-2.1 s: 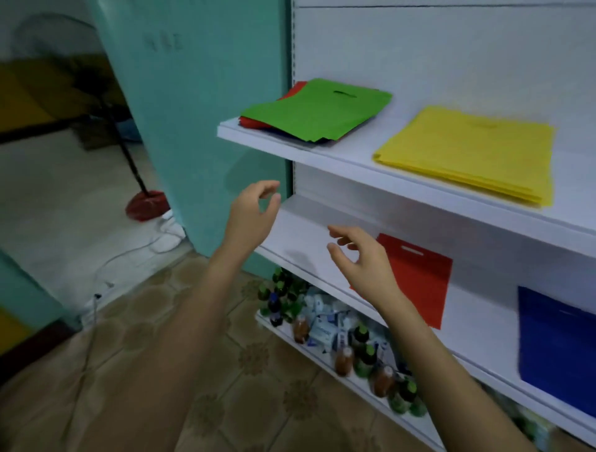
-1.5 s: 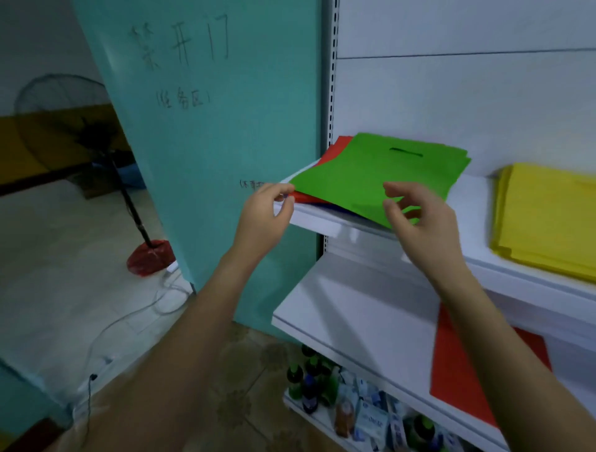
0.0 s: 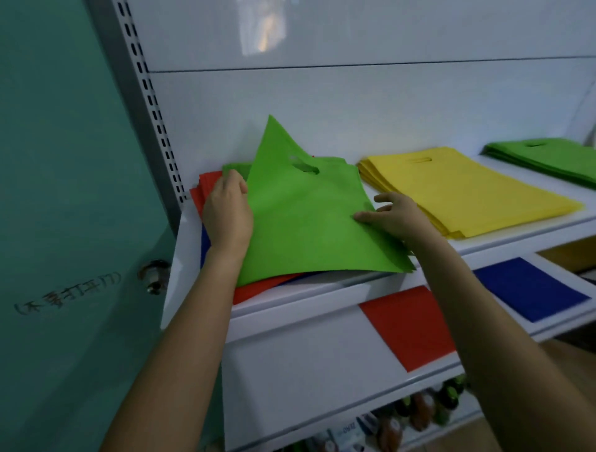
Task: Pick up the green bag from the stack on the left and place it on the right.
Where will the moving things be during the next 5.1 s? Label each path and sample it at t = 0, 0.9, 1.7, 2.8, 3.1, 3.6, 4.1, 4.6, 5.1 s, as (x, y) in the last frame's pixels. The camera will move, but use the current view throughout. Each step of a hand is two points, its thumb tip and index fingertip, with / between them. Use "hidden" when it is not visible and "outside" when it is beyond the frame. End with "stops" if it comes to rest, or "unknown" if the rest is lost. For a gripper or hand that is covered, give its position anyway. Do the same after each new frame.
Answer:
green bag: (312, 216) (468, 287) outside (578, 158) (512, 171) (493, 180) (494, 165) stops
left hand: (231, 193)/(239, 189) (422, 238)/(437, 214) outside outside (568, 161)/(547, 153) (561, 167)/(541, 166) (586, 160)/(564, 155) outside/(585, 251) outside
right hand: (352, 214)/(373, 199) (591, 344)/(587, 312) outside outside outside outside outside outside outside

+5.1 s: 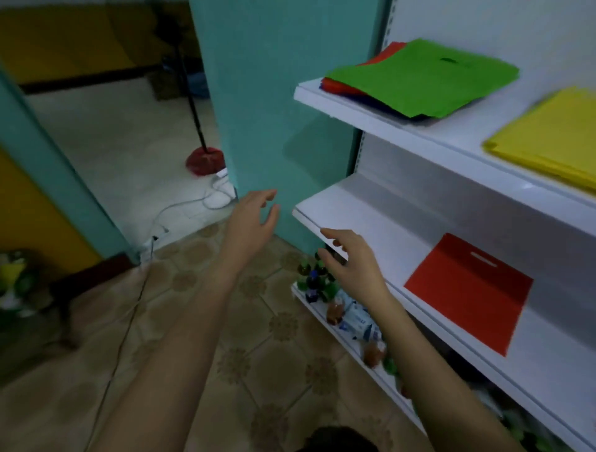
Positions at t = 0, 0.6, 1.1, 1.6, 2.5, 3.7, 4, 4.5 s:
green bag: (426, 78) (426, 78) (426, 78) (417, 96) (411, 86) outside outside hidden
left hand: (275, 204)/(273, 189) (293, 64)/(296, 58) (383, 52)/(390, 45) (394, 62)/(387, 63) (395, 44)/(406, 26) outside outside outside
right hand: (319, 249)/(320, 228) (324, 65)/(327, 51) (432, 80)/(453, 84) (425, 87)/(454, 97) (432, 85)/(456, 71) outside outside unknown

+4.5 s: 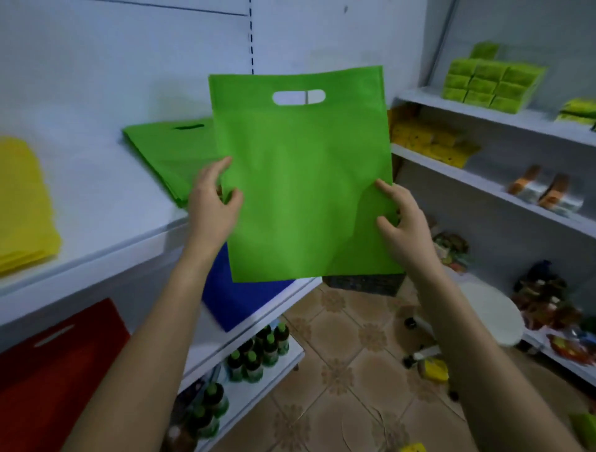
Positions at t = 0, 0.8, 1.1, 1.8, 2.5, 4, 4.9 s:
green bag: (307, 182) (201, 152) (203, 152) (209, 141) stops
left hand: (235, 188)/(228, 155) (161, 165)/(141, 150) (163, 160)/(145, 151) outside unknown
right hand: (379, 217)/(375, 179) (264, 148)/(255, 130) (265, 148)/(257, 139) (139, 315)/(115, 290) outside outside outside

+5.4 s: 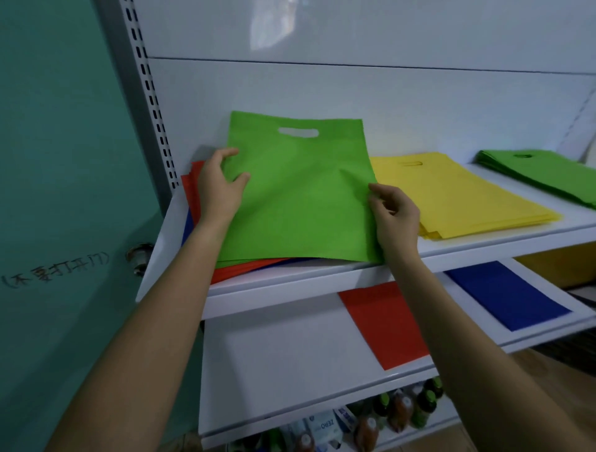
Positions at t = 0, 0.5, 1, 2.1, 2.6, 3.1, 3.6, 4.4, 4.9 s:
green bag: (300, 191) (419, 202) outside outside (531, 172) (511, 187) (516, 170) stops
left hand: (247, 174)/(236, 149) (372, 190)/(367, 150) (569, 273)/(570, 236) outside (547, 165)/(535, 150) (536, 181)/(522, 174) (570, 165)/(554, 151) (444, 349)/(411, 324) (222, 314)/(204, 294)
right hand: (373, 198)/(369, 186) (521, 262)/(525, 228) outside outside outside outside outside (527, 348)/(496, 316) (351, 284)/(322, 255)

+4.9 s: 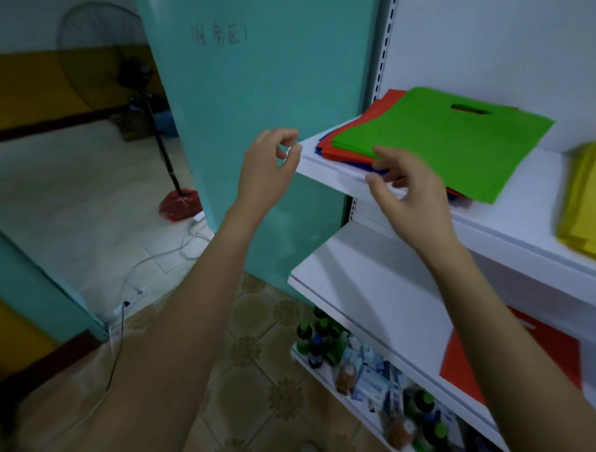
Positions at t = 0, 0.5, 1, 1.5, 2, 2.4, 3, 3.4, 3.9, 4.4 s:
green bag: (447, 140) (447, 140) (437, 149) (437, 145) (447, 125) (459, 126) outside hidden hidden hidden
left hand: (294, 146)/(296, 135) (377, 108)/(379, 99) (399, 122)/(393, 113) (397, 126)/(397, 115) (393, 114)/(404, 90) (404, 106)/(412, 66) outside unknown
right hand: (370, 173)/(371, 149) (474, 120)/(487, 102) (487, 154)/(508, 155) (491, 158)/(518, 145) (509, 156)/(519, 150) (536, 153)/(550, 141) unknown

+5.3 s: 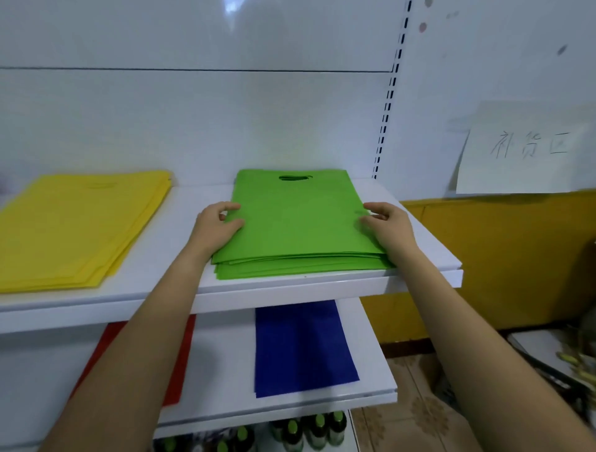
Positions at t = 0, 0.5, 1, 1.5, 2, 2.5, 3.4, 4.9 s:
green bag: (298, 212) (312, 195) (312, 195) (312, 195) (312, 195) (312, 195) (312, 195) hidden
green bag: outside outside outside outside outside outside outside (49, 383)
left hand: (241, 221)/(239, 207) (221, 222)/(219, 209) outside outside outside outside outside outside
right hand: (360, 219)/(361, 205) (371, 199)/(372, 186) (55, 397)/(72, 349) outside outside outside outside outside/(93, 447)

